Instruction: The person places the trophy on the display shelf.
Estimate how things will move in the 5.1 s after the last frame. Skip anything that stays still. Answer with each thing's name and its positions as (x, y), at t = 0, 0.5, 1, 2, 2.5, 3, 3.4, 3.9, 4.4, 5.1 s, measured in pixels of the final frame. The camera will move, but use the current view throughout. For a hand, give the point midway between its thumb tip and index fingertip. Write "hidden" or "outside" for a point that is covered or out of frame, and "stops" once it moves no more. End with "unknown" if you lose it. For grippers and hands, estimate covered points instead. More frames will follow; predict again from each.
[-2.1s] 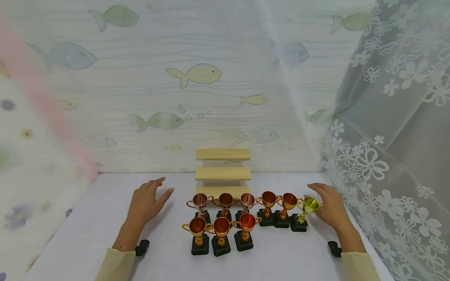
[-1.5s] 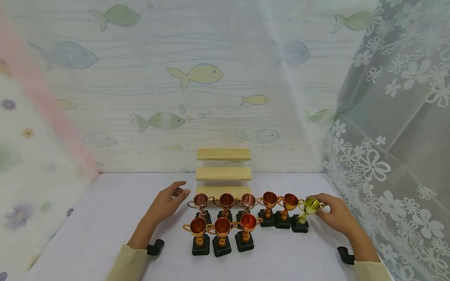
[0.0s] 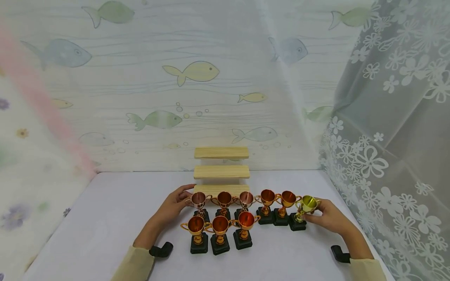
gold trophy with black base: (303, 212) (305, 212) (310, 210) (314, 189) (291, 161) (261, 142) (242, 135) (222, 133) (211, 136) (205, 138)
right hand: (299, 212) (299, 210) (305, 209) (309, 190) (286, 163) (257, 145) (238, 138) (219, 136) (208, 137) (201, 140)

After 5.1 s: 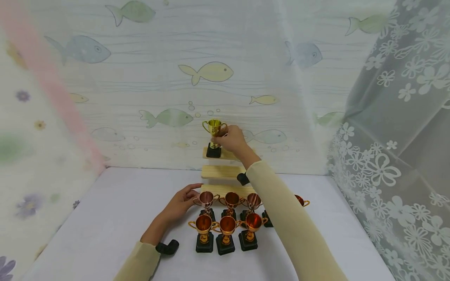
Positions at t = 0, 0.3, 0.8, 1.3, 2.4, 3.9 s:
right hand: (211, 139) (211, 138) (211, 139) (220, 142) (268, 174) (289, 210)

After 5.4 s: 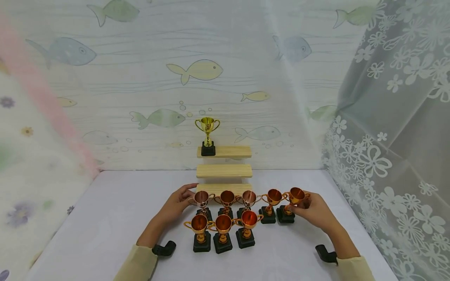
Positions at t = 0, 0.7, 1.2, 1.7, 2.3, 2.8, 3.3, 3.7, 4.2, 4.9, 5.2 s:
bronze trophy with black base: (292, 205) (302, 188) (294, 172) (280, 154) (259, 138) (240, 136) (234, 134) (230, 136) stops
right hand: (288, 205) (298, 189) (292, 176) (278, 158) (257, 140) (240, 138) (232, 135) (228, 137) (224, 138) (226, 138) (228, 141)

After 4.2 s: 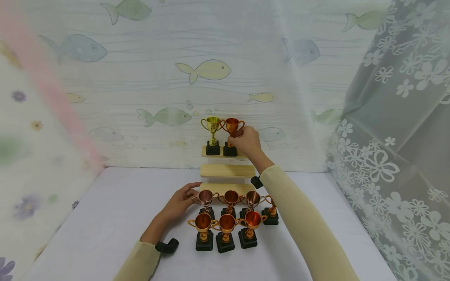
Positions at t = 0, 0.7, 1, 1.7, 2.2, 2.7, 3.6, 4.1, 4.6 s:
right hand: (229, 138) (231, 139) (233, 141) (253, 156) (272, 174) (284, 191) (274, 208) stops

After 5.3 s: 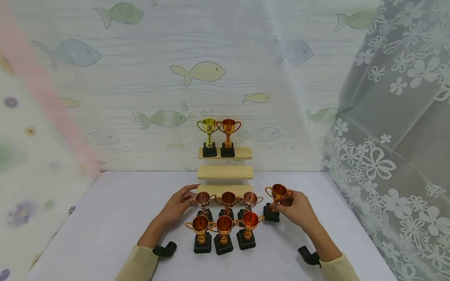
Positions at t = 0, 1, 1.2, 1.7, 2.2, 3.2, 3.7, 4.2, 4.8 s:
bronze trophy with black base: (276, 202) (270, 173) (268, 167) (262, 154) (256, 144) (249, 137) stops
right hand: (272, 203) (268, 176) (266, 169) (260, 158) (254, 147) (247, 140) (244, 140) (243, 140) (248, 144)

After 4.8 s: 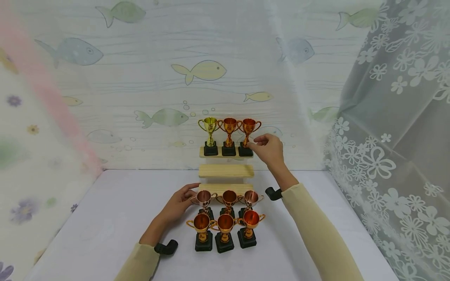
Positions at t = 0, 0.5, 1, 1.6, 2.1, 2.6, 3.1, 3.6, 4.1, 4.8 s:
bronze trophy with red interior: (250, 229) (250, 229) (250, 229) (250, 229) (250, 229) (250, 229) (248, 228) (248, 227) (250, 226) (255, 216)
right hand: (249, 143) (254, 154) (261, 172) (267, 198) (260, 218) (250, 227) (245, 230) (244, 229) (246, 227) (252, 218)

